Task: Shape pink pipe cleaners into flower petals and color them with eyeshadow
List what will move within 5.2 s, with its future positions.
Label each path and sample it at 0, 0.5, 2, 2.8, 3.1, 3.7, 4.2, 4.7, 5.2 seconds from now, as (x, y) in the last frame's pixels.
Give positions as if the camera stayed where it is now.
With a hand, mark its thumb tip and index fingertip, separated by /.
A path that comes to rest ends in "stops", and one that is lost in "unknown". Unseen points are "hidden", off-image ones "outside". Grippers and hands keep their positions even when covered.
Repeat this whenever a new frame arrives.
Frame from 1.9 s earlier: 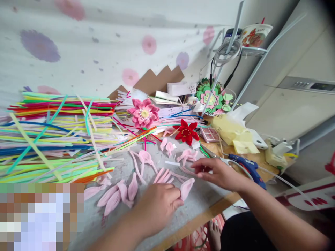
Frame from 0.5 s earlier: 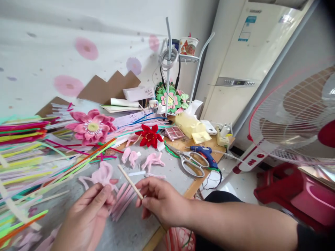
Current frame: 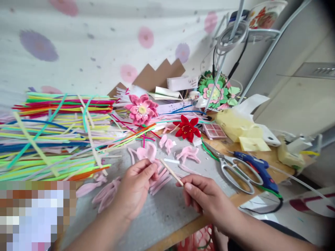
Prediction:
pink pipe cleaner petal: (150, 151) (153, 152) (163, 158) (164, 157) (166, 160) (156, 167) (158, 162) (162, 173) (182, 175)
thin wooden stick: (181, 183) (177, 185) (156, 212) (179, 208) (179, 212) (169, 217) (166, 218) (161, 230) (169, 230)
left hand: (158, 164)/(157, 171) (159, 165)/(158, 166) (171, 177)/(169, 177) (164, 174)/(163, 184) (166, 177)/(165, 184) (163, 192)/(165, 188) (162, 184)/(165, 185) (171, 200)/(173, 202) (184, 201)/(183, 207)
right hand: (183, 183)/(180, 192) (172, 187)/(178, 195) (188, 174)/(182, 169) (161, 182)/(169, 181) (162, 187)/(171, 188) (159, 198)/(169, 209) (165, 189)/(170, 183) (170, 195)/(165, 192) (181, 195)/(175, 197)

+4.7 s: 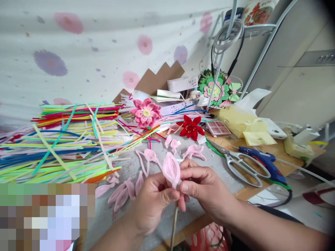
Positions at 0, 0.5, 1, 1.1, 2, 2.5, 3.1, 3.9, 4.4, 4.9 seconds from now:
pink pipe cleaner petal: (171, 169) (190, 171) (203, 155) (202, 164) (209, 171) (201, 165) (206, 164) (196, 147) (170, 154) (188, 179)
thin wooden stick: (175, 220) (180, 220) (175, 213) (176, 217) (183, 222) (187, 216) (186, 216) (154, 181) (141, 166) (141, 166)
left hand: (181, 193)/(183, 196) (193, 194)/(193, 200) (190, 183)/(189, 186) (201, 198)/(196, 200) (211, 197)/(212, 215) (208, 188)/(213, 196) (203, 180)/(210, 197) (175, 158)/(173, 152) (175, 164)/(172, 169) (188, 187)/(180, 192)
right hand: (180, 188)/(175, 186) (190, 189)/(185, 192) (207, 171)/(204, 172) (208, 188)/(201, 188) (224, 204)/(224, 208) (208, 185)/(208, 193) (216, 180)/(212, 196) (201, 156)/(199, 161) (216, 123)/(215, 124) (210, 118)/(216, 117)

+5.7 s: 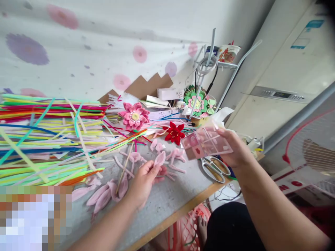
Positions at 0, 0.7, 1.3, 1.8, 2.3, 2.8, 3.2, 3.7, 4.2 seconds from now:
pink pipe cleaner petal: (160, 160) (162, 160) (158, 155) (170, 168) (169, 167) (172, 170) (173, 173) (168, 166) (170, 169)
pink eyeshadow palette: (202, 144) (180, 177) (182, 181) stops
left hand: (162, 163)/(163, 167) (162, 165)/(162, 173) (157, 160)/(157, 167) (167, 172)/(162, 182) (167, 173)/(164, 183) (169, 174)/(170, 185) (171, 179)/(167, 191) (166, 173)/(161, 183) (169, 174)/(167, 183)
right hand: (215, 130)/(202, 130) (198, 153)/(194, 153) (190, 176)/(181, 168) (190, 196)/(179, 178) (187, 195)/(179, 171) (186, 192)/(176, 168) (182, 196)/(174, 167) (189, 194)/(180, 177) (180, 195)/(173, 165)

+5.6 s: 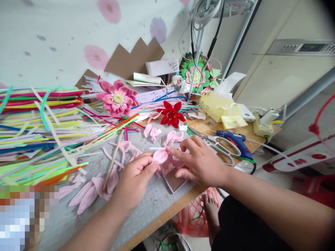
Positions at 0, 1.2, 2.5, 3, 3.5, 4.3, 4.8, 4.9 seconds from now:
pink pipe cleaner petal: (160, 156) (160, 157) (167, 162) (165, 157) (166, 157) (159, 156) (159, 153) (158, 153)
pink eyeshadow palette: (175, 176) (175, 176) (175, 176) (175, 176) (173, 167) (172, 159) stops
left hand: (158, 161)/(159, 171) (158, 161)/(156, 173) (159, 170)/(163, 170) (159, 166)/(158, 171) (157, 162)/(162, 157) (151, 159)/(153, 157) (148, 159)/(151, 156) (148, 157)/(150, 156)
right hand: (176, 181)/(167, 150) (184, 173)/(179, 162) (180, 187)/(172, 156) (186, 174)/(178, 160) (175, 182)/(178, 165) (169, 190)/(163, 152) (171, 176)/(167, 150) (172, 167)/(172, 153)

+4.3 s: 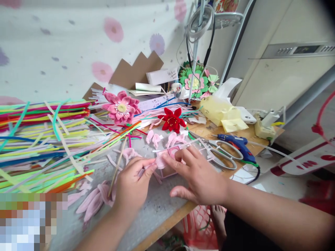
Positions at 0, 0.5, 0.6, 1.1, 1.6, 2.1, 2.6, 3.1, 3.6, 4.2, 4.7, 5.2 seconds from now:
pink pipe cleaner petal: (161, 161) (161, 159) (160, 158) (161, 159) (160, 160) (158, 160) (156, 155) (159, 154) (158, 157) (138, 143) (122, 149) (128, 154)
pink pipe cleaner petal: (157, 139) (157, 139) (157, 139) (157, 139) (157, 139) (157, 139) (157, 139) (157, 139) (157, 139) (157, 139) (150, 136) (145, 143)
left hand: (153, 164)/(156, 162) (151, 164)/(153, 162) (150, 163)/(152, 161) (151, 163)/(153, 161) (151, 163)/(153, 161) (150, 164)/(152, 161) (151, 160)/(150, 157) (154, 162)/(153, 165) (153, 161)/(151, 167) (141, 151)/(141, 153) (138, 156)/(135, 152) (142, 153)/(146, 155)
right hand: (171, 195)/(164, 158) (172, 181)/(169, 155) (174, 172)/(173, 158) (172, 173)/(174, 159) (174, 182)/(166, 155) (171, 188)/(163, 157) (176, 167)/(177, 159) (172, 168)/(173, 157) (171, 176)/(163, 150) (180, 151)/(174, 146) (157, 144)/(147, 140) (157, 186)/(140, 158)

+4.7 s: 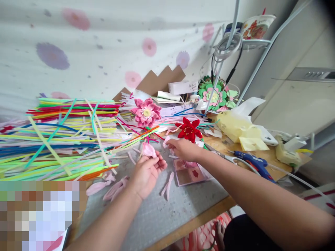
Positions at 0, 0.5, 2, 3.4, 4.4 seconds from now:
pink pipe cleaner petal: (148, 150) (154, 155) (159, 156) (164, 159) (166, 161)
pink pipe cleaner petal: (170, 142) (170, 148) (175, 158) (181, 164) (181, 165)
left hand: (161, 158)/(158, 154) (167, 157)/(168, 159) (172, 161)/(171, 169) (175, 166)/(173, 176) (176, 167)/(174, 182)
right hand: (175, 150)/(166, 145) (180, 188)/(170, 161) (194, 175)/(190, 171) (196, 185)/(186, 163) (187, 187)/(181, 161)

